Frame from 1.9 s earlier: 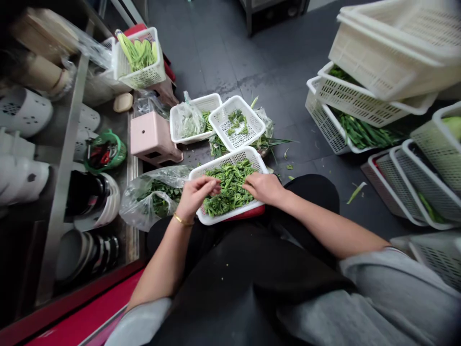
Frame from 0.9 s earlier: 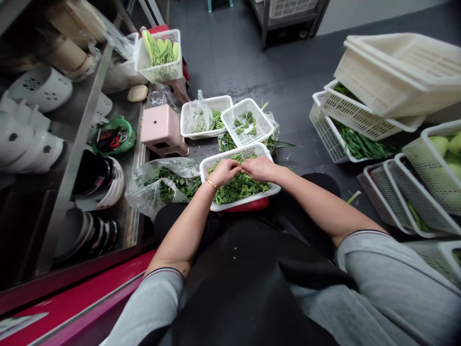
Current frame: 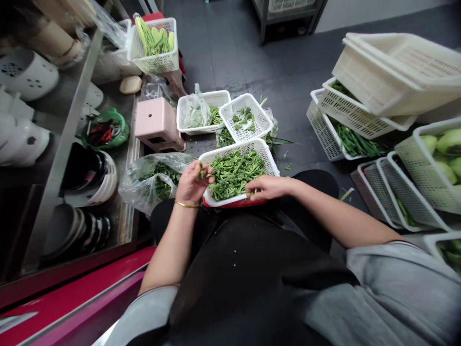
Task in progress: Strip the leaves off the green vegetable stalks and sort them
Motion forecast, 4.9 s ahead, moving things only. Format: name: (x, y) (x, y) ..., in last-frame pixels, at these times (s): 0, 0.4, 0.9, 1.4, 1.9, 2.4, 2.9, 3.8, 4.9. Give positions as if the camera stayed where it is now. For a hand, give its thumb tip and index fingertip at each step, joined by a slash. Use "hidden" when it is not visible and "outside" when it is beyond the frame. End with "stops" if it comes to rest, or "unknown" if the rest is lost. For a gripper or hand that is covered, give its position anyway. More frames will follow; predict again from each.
bunch of leafy green sprigs: (203, 173) (219, 169) (226, 172) (207, 190) (216, 192) (203, 202) (204, 182) (180, 194) (220, 196)
left hand: (207, 165)/(208, 169) (232, 168)/(229, 168) (237, 174)/(237, 178) (213, 187)/(214, 193) (221, 193)/(221, 201) (206, 203)/(208, 203) (214, 182)/(216, 179) (186, 191)/(191, 192) (224, 197)/(226, 195)
right hand: (247, 196)/(246, 192) (234, 165)/(235, 166) (231, 168)/(237, 173) (235, 196)/(237, 192) (224, 193)/(228, 194) (233, 203)/(239, 210) (226, 176)/(231, 177) (215, 183)/(226, 193) (228, 193)/(224, 192)

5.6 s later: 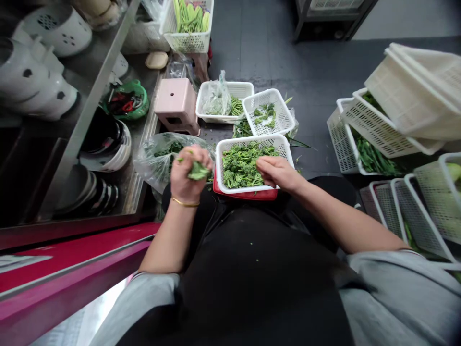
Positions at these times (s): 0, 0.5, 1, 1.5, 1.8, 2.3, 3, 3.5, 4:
bunch of leafy green sprigs: (196, 170) (202, 165) (218, 166) (184, 175) (182, 171) (225, 169) (220, 170) (210, 187) (202, 177)
left hand: (196, 154)/(206, 163) (212, 160)/(209, 157) (229, 164)/(224, 161) (198, 176)/(194, 171) (191, 162)/(190, 163) (232, 173)/(238, 164) (229, 169)/(227, 166) (223, 188)/(228, 181) (215, 176)/(212, 173)
right hand: (254, 166)/(262, 179) (232, 181)/(236, 180) (234, 171)/(235, 174) (234, 175)/(237, 184) (229, 182)/(237, 182) (239, 170)/(242, 168) (230, 162)/(230, 170) (251, 211)/(255, 210) (237, 173)/(239, 173)

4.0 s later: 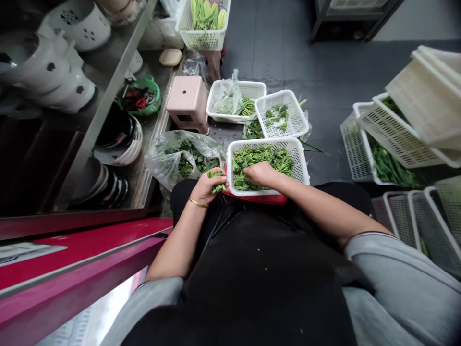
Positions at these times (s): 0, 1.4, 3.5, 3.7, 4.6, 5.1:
bunch of leafy green sprigs: (217, 181) (226, 179) (321, 102) (321, 102) hidden hidden
bunch of leafy green sprigs: hidden hidden hidden hidden (265, 178) (255, 179)
left hand: (228, 179)/(225, 176) (229, 176)/(226, 170) (293, 99)/(280, 92) (287, 123)/(281, 119) (274, 177)/(272, 170) (259, 167)/(253, 163)
right hand: (248, 176)/(249, 176) (247, 174)/(248, 163) (288, 208)/(284, 209) (297, 191)/(293, 191) (270, 173)/(262, 174) (265, 182)/(266, 186)

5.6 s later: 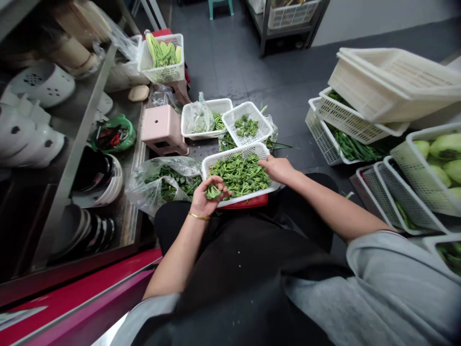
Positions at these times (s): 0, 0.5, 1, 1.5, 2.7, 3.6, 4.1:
bunch of leafy green sprigs: (213, 191) (220, 192) (234, 182) (236, 197) (217, 187) (219, 190) (225, 192)
left hand: (216, 179)/(221, 181) (227, 177)/(230, 178) (241, 177)/(243, 175) (242, 190)/(240, 192) (218, 176)/(219, 176) (224, 179)/(225, 181) (236, 191)/(234, 189)
right hand: (264, 168)/(260, 166) (260, 165)/(257, 166) (243, 172)/(247, 177) (238, 188)/(241, 184) (253, 177)/(256, 176) (241, 170)/(238, 164) (240, 183)/(238, 180)

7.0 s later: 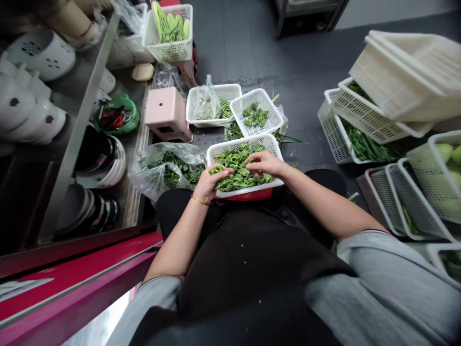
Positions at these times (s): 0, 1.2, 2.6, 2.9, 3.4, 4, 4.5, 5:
bunch of leafy green sprigs: (218, 174) (217, 193) (233, 201) (237, 139) (269, 105) hidden hidden hidden
bunch of leafy green sprigs: hidden hidden hidden hidden hidden hidden (229, 186) (234, 194)
left hand: (231, 173)/(228, 171) (228, 193)/(226, 185) (237, 195)/(239, 194) (240, 121)/(238, 126) (237, 160)/(238, 163) (247, 181)/(247, 186) (234, 191)/(237, 191) (239, 188)/(235, 192)
right hand: (244, 169)/(242, 168) (274, 208)/(276, 210) (253, 183)/(252, 191) (267, 208)/(275, 215) (258, 168)/(262, 166) (245, 183)/(246, 184) (259, 200)/(265, 209) (238, 200)/(242, 201)

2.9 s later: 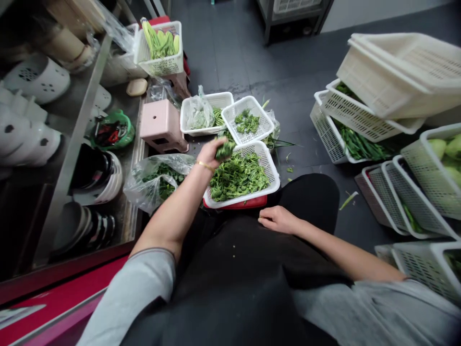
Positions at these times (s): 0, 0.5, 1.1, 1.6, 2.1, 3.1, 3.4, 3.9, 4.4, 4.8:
bunch of leafy green sprigs: (225, 150) (253, 115) hidden hidden hidden hidden hidden hidden hidden hidden
bunch of leafy green sprigs: hidden hidden hidden (218, 198) (224, 205) (219, 191) (215, 193) (229, 184) (227, 193) (221, 201)
left hand: (226, 132)/(225, 137) (226, 171)/(228, 173) (236, 192)/(238, 196) (222, 203)/(226, 203) (228, 200)/(225, 204) (221, 186)/(224, 185) (219, 186)/(222, 185) (231, 178)/(233, 177) (233, 184)/(233, 180) (230, 191)/(233, 190)
right hand: (259, 217)/(268, 223) (249, 176)/(253, 174) (235, 192)/(238, 193) (249, 211)/(257, 218) (229, 211)/(234, 211) (251, 188)/(252, 191) (245, 180)/(246, 176) (234, 183)/(234, 182) (232, 176)/(231, 177) (247, 193)/(243, 180)

